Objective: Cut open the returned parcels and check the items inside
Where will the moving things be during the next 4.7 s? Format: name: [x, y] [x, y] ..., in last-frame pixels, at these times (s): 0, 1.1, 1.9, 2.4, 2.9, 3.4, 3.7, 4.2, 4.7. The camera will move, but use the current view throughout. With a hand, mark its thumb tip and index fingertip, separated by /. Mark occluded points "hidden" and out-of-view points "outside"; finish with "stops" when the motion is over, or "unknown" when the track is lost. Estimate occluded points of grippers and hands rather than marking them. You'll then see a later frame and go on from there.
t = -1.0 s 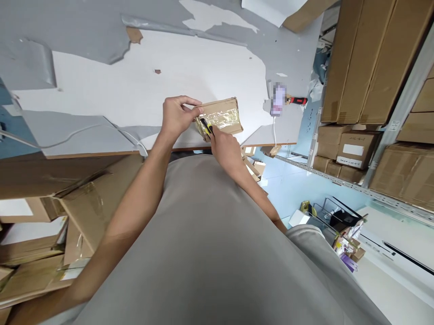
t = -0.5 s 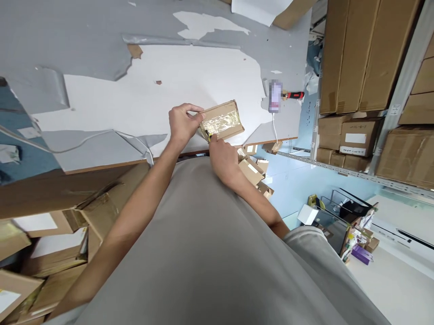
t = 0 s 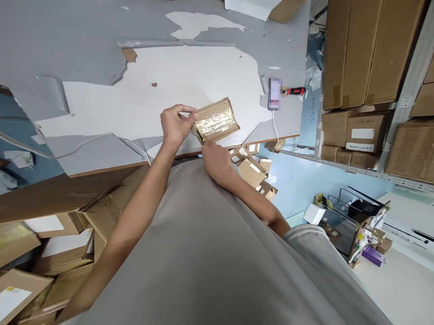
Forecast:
small taped cardboard parcel: [216, 121] [240, 112] [241, 119] [223, 120] [192, 129] [215, 114] [213, 109] stops
black and yellow utility knife: hidden [249, 117] [246, 124] [257, 112] [249, 125] stops
left hand: [196, 116]/[196, 112] [235, 123]/[228, 114] [233, 125]/[231, 110] [215, 129]/[214, 114] [173, 141]/[168, 133] [199, 131]/[198, 125] [198, 131]/[195, 117] [186, 135]/[192, 131] [200, 127]/[199, 128]

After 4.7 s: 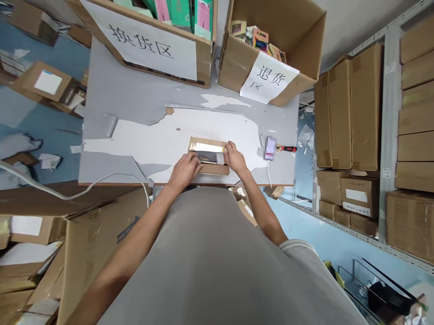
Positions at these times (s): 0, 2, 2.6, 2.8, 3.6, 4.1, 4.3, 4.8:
small taped cardboard parcel: [208, 156] [197, 154] stops
colourful yellow and orange product box: hidden [212, 145] [213, 148] [209, 146] [206, 152] [211, 153] [217, 155] [277, 43]
left hand: [201, 164]/[201, 165] [199, 150]/[196, 142] [200, 152]/[198, 131] [196, 148]/[177, 124] [182, 144]/[187, 148] [203, 156]/[198, 150] [213, 155]/[209, 149] [231, 122]/[231, 101]
right hand: [225, 151]/[224, 146] [212, 154]/[212, 148] [211, 156]/[207, 151] [215, 153]/[216, 151] [214, 155]/[217, 150] [220, 163]/[223, 163] [222, 163]/[227, 163] [240, 127]/[240, 122]

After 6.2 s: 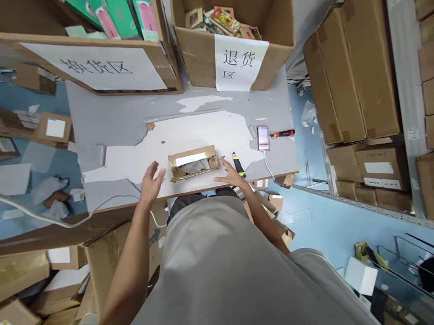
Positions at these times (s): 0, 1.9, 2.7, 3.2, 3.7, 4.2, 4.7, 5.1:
narrow taped parcel with white label: hidden hidden outside outside outside outside [134, 167] [142, 167]
left hand: [166, 166]/[159, 159] [252, 200]/[247, 195] [92, 270]/[95, 256] outside outside outside [134, 200]/[133, 200] [77, 235]/[90, 229]
right hand: [210, 174]/[217, 154] [268, 202]/[269, 198] [165, 222]/[164, 213] [39, 312]/[34, 301] outside outside [131, 193]/[120, 187] [122, 204]/[118, 196]

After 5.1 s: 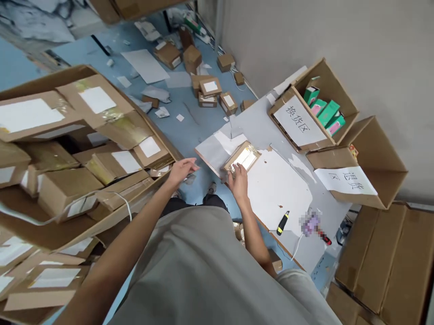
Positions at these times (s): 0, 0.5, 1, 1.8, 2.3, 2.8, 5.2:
narrow taped parcel with white label: [241, 160] [275, 186] stops
large taped parcel with white label: [102, 107] [102, 107] [106, 109] [220, 138] [238, 152] [250, 161] [261, 168]
left hand: [197, 160]/[196, 161] [113, 151]/[111, 144] unknown
right hand: [229, 172]/[229, 165] [154, 143]/[157, 134] [129, 107]/[138, 109] [213, 169]/[223, 162] [250, 178]/[253, 175] [259, 183]/[269, 182] [247, 148]/[255, 142]

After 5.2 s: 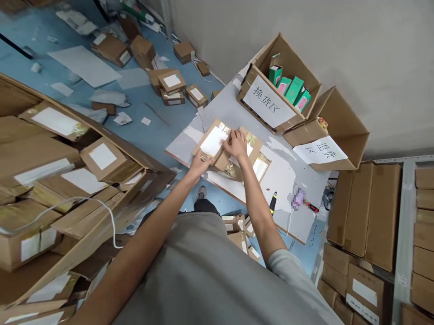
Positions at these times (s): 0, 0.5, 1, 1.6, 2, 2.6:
small square parcel with white label: [102, 157] [102, 157] [100, 160] [58, 139] [258, 169] [275, 179]
left hand: [215, 160]/[207, 146] [133, 176]/[126, 170] [111, 179]/[111, 175] [71, 186]/[82, 181] [236, 195]/[236, 186] [258, 203]/[255, 198]
right hand: [220, 138]/[228, 131] [152, 162]/[154, 154] [121, 164]/[130, 158] [67, 183]/[99, 151] [259, 192]/[269, 193] [265, 190]/[262, 190]

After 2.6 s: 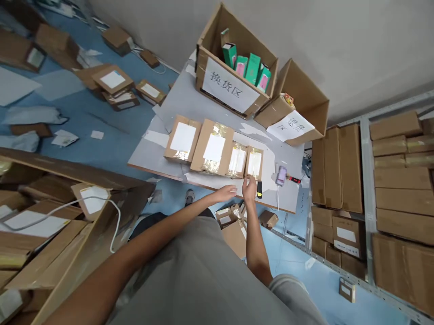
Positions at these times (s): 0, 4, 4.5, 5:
narrow taped parcel with white label: [237, 160] [273, 145] [271, 142] [271, 142]
large taped parcel with white label: [213, 149] [252, 133] [256, 130] [256, 130]
medium parcel with white label: [182, 140] [231, 120] stops
small square parcel with white label: [254, 164] [286, 150] [283, 146] [283, 147]
oblong taped parcel with white labels: hidden [211, 108] [210, 113] [200, 130]
left hand: [242, 192]/[239, 187] [212, 113]/[206, 111] [213, 124]/[204, 119] [201, 137]/[187, 131]

